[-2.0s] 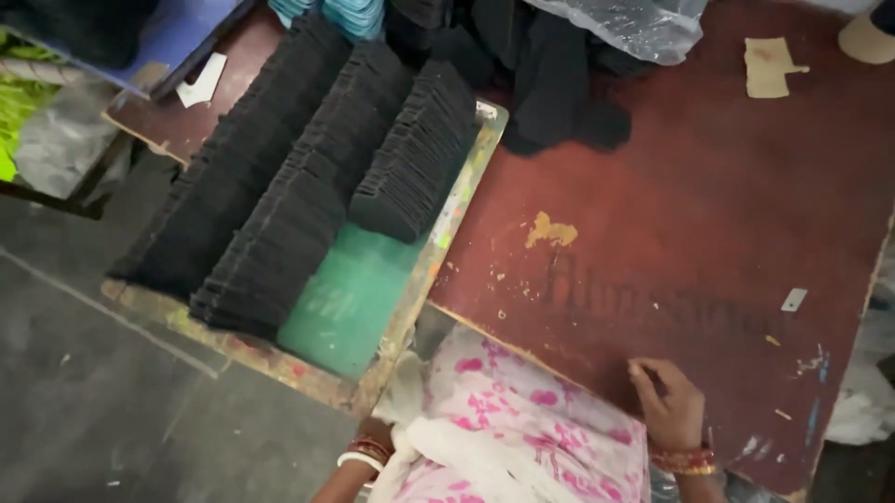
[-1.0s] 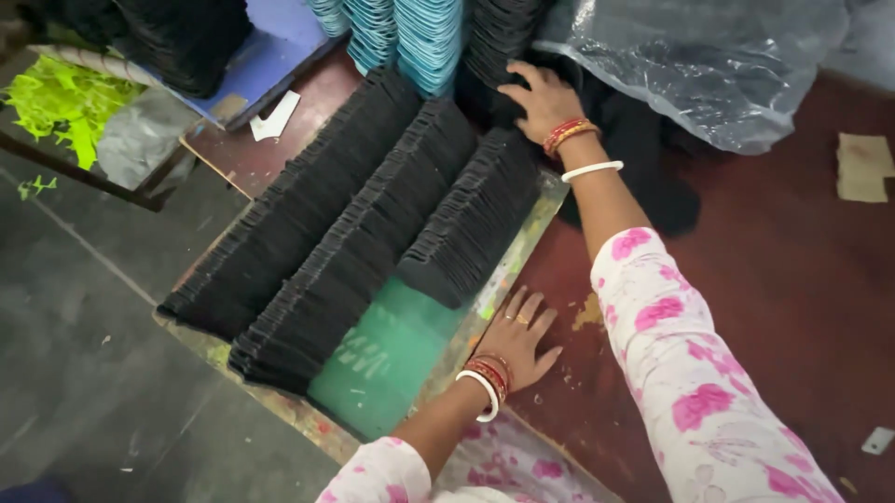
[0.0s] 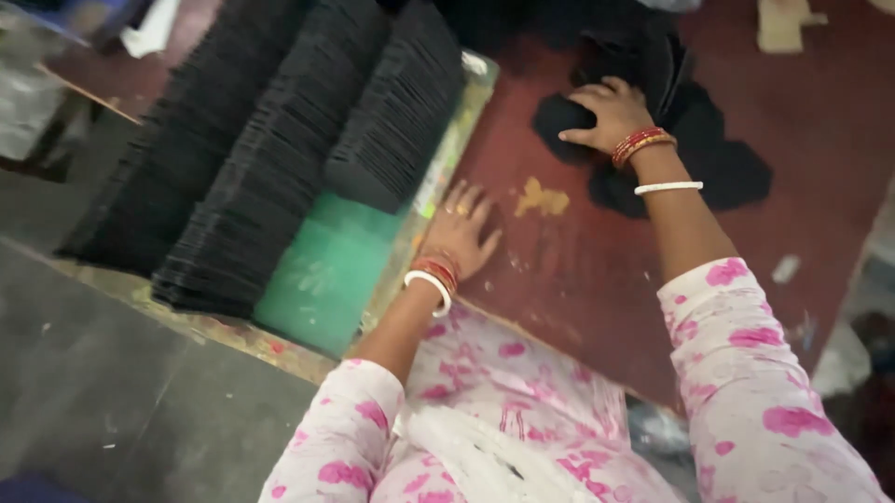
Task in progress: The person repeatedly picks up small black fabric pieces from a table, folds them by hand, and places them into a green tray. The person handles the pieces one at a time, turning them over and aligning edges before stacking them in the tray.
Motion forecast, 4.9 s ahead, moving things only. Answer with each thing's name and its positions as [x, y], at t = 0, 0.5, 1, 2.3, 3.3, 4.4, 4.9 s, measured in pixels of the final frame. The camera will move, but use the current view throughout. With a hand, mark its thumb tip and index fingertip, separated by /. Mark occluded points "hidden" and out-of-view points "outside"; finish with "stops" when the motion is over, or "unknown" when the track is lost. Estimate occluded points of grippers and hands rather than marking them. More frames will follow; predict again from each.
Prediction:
bunch of black fabric pieces: [657, 126] [712, 358] stops
black fabric piece: hidden [578, 308] [559, 331] [549, 344] hidden hidden hidden
black fabric piece: hidden [687, 272] [687, 272] [698, 272] [556, 362] [536, 337] [540, 340]
small stack of black fabric pieces: hidden [618, 285] [618, 285] [618, 285] [618, 285] [618, 285] [610, 266]
left hand: [497, 236]/[489, 199] [489, 288]/[493, 277] [488, 401]/[498, 391] [494, 392]/[496, 389] [510, 423]/[519, 417] [509, 430]/[516, 427] [505, 432]/[511, 429]
right hand: [563, 143]/[569, 100] [599, 306]/[603, 271] [578, 343]/[599, 333] [704, 280]/[742, 255] [588, 384]/[608, 368] [550, 379]/[545, 353] [598, 287]/[626, 246]

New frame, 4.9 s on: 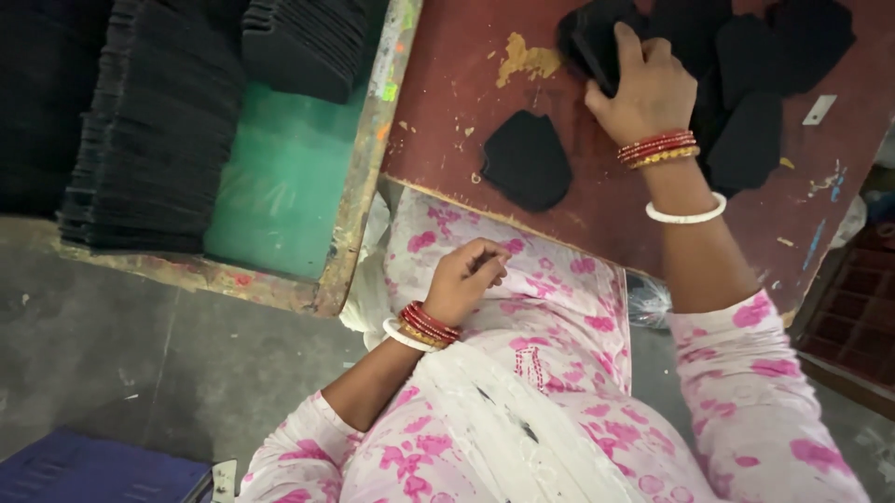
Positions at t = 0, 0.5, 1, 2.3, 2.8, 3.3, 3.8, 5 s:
small stack of black fabric pieces: [601, 45] [528, 201] [534, 199] [470, 201] [507, 195] [503, 191] [479, 186] [549, 149]
left hand: [499, 260]/[505, 256] [466, 208]/[496, 184] [501, 239]/[495, 189] [453, 230]/[429, 184] [457, 226]/[450, 172] [458, 218]/[478, 203] [438, 216]/[451, 204] [461, 225]/[464, 201]
right hand: [593, 88]/[624, 22] [567, 204]/[531, 207] [593, 174]/[599, 162] [568, 164]/[583, 135] [515, 204]/[524, 164] [537, 187]/[555, 172] [553, 167]/[573, 140] [568, 158]/[596, 109]

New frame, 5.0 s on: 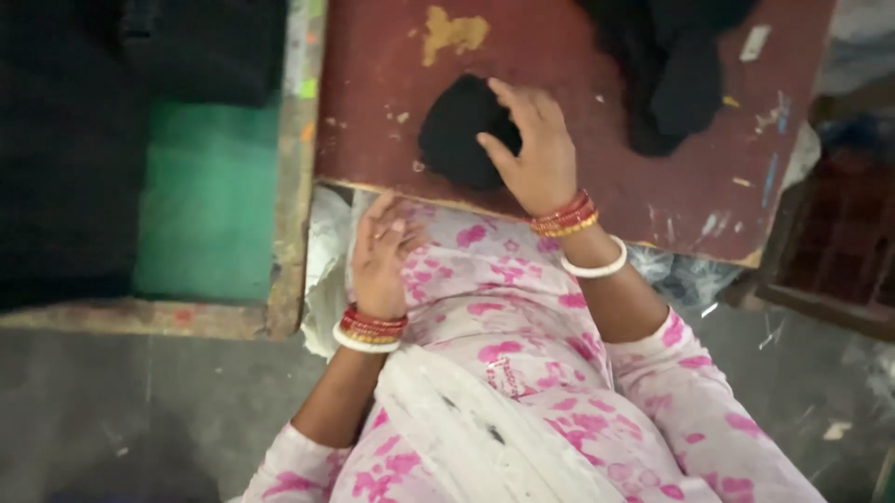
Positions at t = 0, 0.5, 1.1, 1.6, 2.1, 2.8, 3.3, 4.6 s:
pair of black fabric pieces: [685, 91] [700, 87] [458, 196] [450, 196] [443, 222] [456, 220] [455, 140] [455, 123]
left hand: [394, 227]/[394, 201] [429, 240]/[438, 231] [426, 210]/[448, 177] [396, 219]/[420, 186] [392, 207]/[401, 189] [421, 213]/[412, 172] [385, 223]/[352, 179] [457, 193]/[462, 179]
right hand: [488, 139]/[503, 85] [704, 113]/[728, 72] [524, 227]/[493, 209] [510, 215]/[509, 187] [587, 148]/[571, 113] [480, 208]/[459, 173] [475, 156]/[477, 107] [487, 179]/[476, 140]

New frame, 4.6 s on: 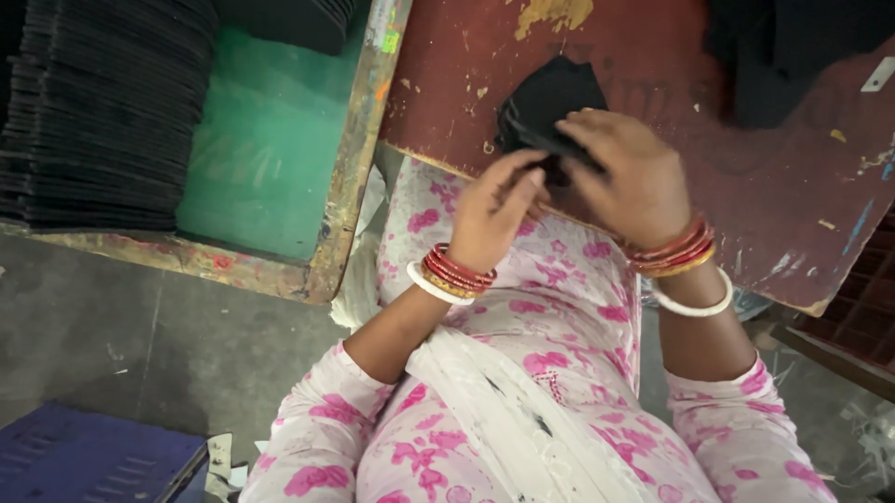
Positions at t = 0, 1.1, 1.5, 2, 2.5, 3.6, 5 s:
small stack of black fabric pieces: [548, 147] [481, 225] [482, 219] [490, 219] [498, 216] [559, 119] hidden
black fabric piece: hidden [554, 122] [559, 130] [594, 170] [513, 203] [560, 115] hidden
black fabric piece: hidden hidden hidden hidden hidden [805, 33] [543, 174]
left hand: [532, 178]/[539, 165] [478, 236]/[489, 217] [479, 233]/[489, 211] [487, 236]/[498, 213] [506, 265]/[498, 207] [498, 244]/[508, 223] [495, 206]/[488, 165]
right hand: [571, 169]/[571, 127] [565, 164]/[604, 119] [610, 151]/[627, 142] [654, 191]/[666, 187] [566, 216]/[575, 194] [816, 76]/[833, 42] [582, 194]/[584, 166]

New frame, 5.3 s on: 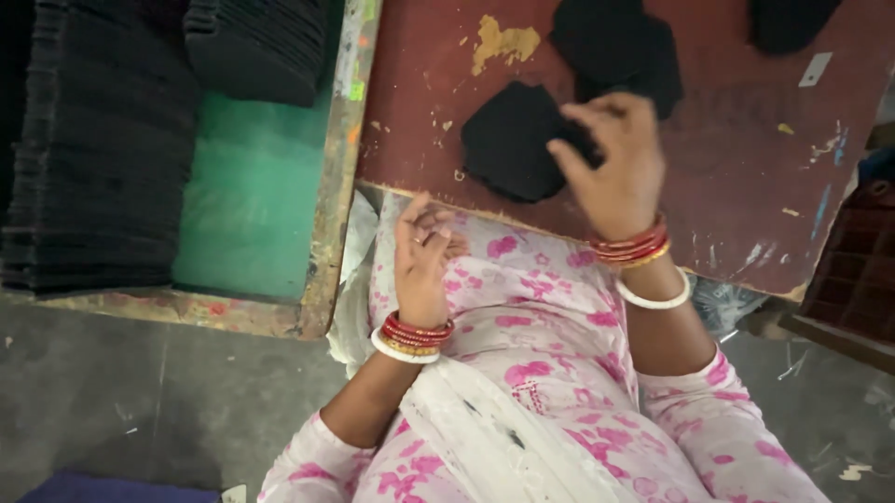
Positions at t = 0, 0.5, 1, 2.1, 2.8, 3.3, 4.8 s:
black fabric piece: hidden [622, 120] [507, 137] hidden hidden hidden hidden
black fabric piece: hidden hidden [598, 34] [542, 112] [509, 144] stops
small stack of black fabric pieces: [622, 56] [622, 56] [622, 56] [622, 56] [610, 75] [666, 85] [454, 228]
left hand: [442, 230]/[425, 195] [453, 231]/[454, 208] [454, 242]/[457, 223] [475, 250]/[483, 239] [476, 254]/[484, 244] [477, 250]/[485, 240] [474, 279]/[462, 216]
right hand: [556, 144]/[568, 111] [632, 150]/[665, 105] [543, 105]/[552, 96] [551, 176]/[571, 143] [639, 65]/[595, 27] [685, 92]/[703, 39] [468, 297]/[464, 247]

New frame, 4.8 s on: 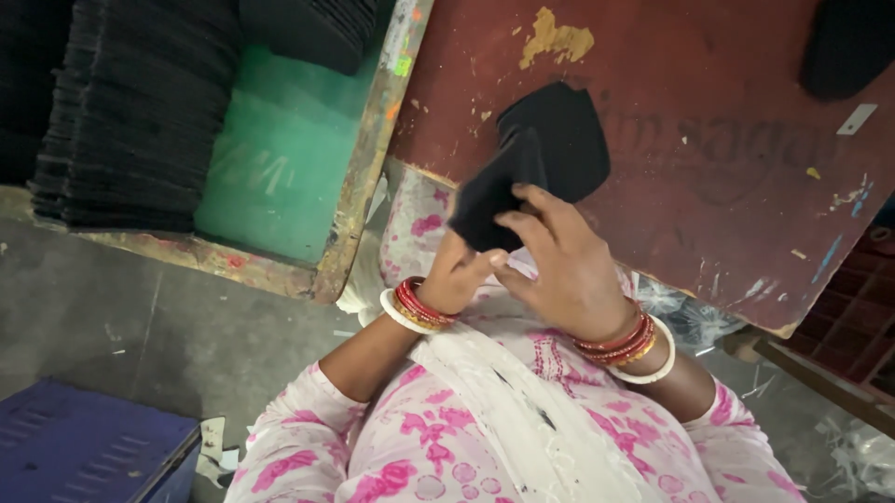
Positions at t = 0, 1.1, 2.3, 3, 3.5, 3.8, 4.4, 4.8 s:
small stack of black fabric pieces: [499, 193] [486, 179] [550, 123] [570, 125] [570, 125] hidden hidden hidden
small stack of black fabric pieces: [849, 49] [849, 49] [849, 49] [834, 51] [748, 84] [579, 156] [479, 168] [551, 114]
left hand: [502, 251]/[498, 187] [474, 211]/[464, 165] [485, 200]/[481, 161] [495, 213]/[494, 180] [536, 210]/[539, 171] [518, 194]/[511, 157] [465, 210]/[461, 185] [511, 191]/[482, 137]
right hand: [496, 267]/[503, 216] [537, 195]/[571, 160] [567, 162]/[593, 154] [815, 59]/[883, 31] [740, 111]/[805, 47] [612, 165]/[630, 104] [489, 222]/[503, 155] [581, 108]/[637, 33]

